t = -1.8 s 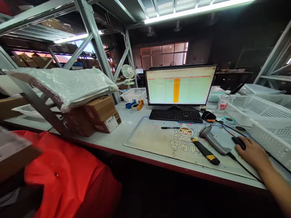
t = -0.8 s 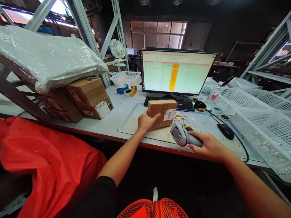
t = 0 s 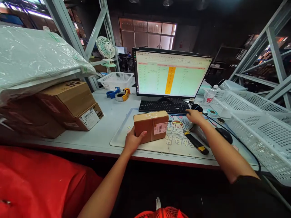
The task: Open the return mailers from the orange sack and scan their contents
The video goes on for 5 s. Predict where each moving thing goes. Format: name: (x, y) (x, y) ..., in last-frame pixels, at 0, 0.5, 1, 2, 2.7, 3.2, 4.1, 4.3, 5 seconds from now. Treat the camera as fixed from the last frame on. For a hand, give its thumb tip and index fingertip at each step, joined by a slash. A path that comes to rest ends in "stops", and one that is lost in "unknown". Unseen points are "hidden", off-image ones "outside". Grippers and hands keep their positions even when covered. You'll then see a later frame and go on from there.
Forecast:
small flat brown cardboard box: (151, 126) (153, 128) (152, 128) (140, 136) (140, 135) (141, 133) (149, 136) (150, 136) (146, 139)
black and yellow utility knife: (196, 143) (196, 143) (196, 143) (173, 142) (168, 143) (185, 146) (171, 142) (170, 147) (132, 137)
left hand: (145, 131)/(141, 128) (145, 132)/(142, 129) (145, 132)/(141, 129) (137, 138)/(134, 129) (133, 127)/(134, 120) (136, 153)/(133, 146) (147, 146)/(141, 131) (147, 146)/(141, 131) (152, 149)/(151, 142)
right hand: (187, 114)/(189, 111) (176, 114)/(177, 111) (175, 116)/(176, 111) (169, 136)/(167, 128) (164, 138)/(160, 131) (178, 139)/(178, 132) (171, 143)/(168, 132) (171, 148)/(166, 137) (145, 129)/(140, 127)

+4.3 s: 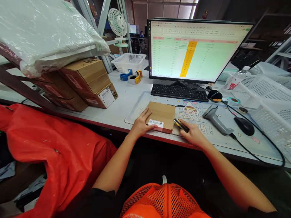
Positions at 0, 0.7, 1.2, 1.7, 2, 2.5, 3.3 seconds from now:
small flat brown cardboard box: (161, 117) (157, 119) (158, 118) (157, 114) (157, 115) (159, 111) (161, 114)
black and yellow utility knife: (182, 126) (151, 109) (186, 118) (200, 121) (208, 123) stops
left hand: (157, 125)/(152, 111) (162, 129)/(161, 123) (162, 129)/(161, 123) (164, 127)/(162, 117) (165, 127)/(162, 117) (162, 122)/(161, 115) (161, 127)/(156, 130)
right hand: (181, 130)/(177, 120) (157, 110)/(151, 108) (192, 119)/(184, 118) (172, 111)/(173, 104) (155, 112)/(156, 107) (162, 91)/(165, 92) (166, 97)/(162, 93)

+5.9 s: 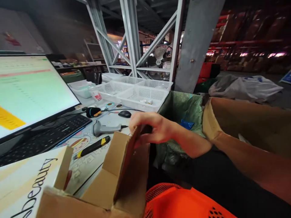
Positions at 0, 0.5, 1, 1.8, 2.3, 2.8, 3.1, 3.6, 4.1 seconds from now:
small flat brown cardboard box: (111, 182) (227, 79) hidden hidden hidden hidden hidden hidden hidden
grey barcode scanner: (105, 128) (105, 128) (105, 128) (92, 130) (21, 208) (100, 132) (107, 133) stops
cream beauty product box: hidden hidden (24, 208) (51, 205) (70, 203) outside outside outside outside
right hand: (137, 148)/(135, 135) (217, 84)/(214, 92) (158, 101)/(159, 101) (91, 137)/(98, 134) outside/(51, 192) (100, 137)/(102, 130) (116, 120)/(116, 114) (122, 118)/(121, 115) (122, 118)/(122, 115)

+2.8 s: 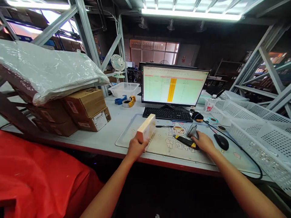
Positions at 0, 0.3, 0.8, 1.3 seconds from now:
grey barcode scanner: (195, 133) (198, 138) stops
cream beauty product box: (146, 129) (146, 129) (131, 130) (136, 129)
left hand: (149, 139)/(146, 139) (146, 142)/(142, 140) (127, 135)/(117, 136) (134, 129)/(124, 128)
right hand: (194, 136)/(197, 133) (213, 136)/(216, 131) (218, 139)/(219, 135) (219, 140)/(220, 136)

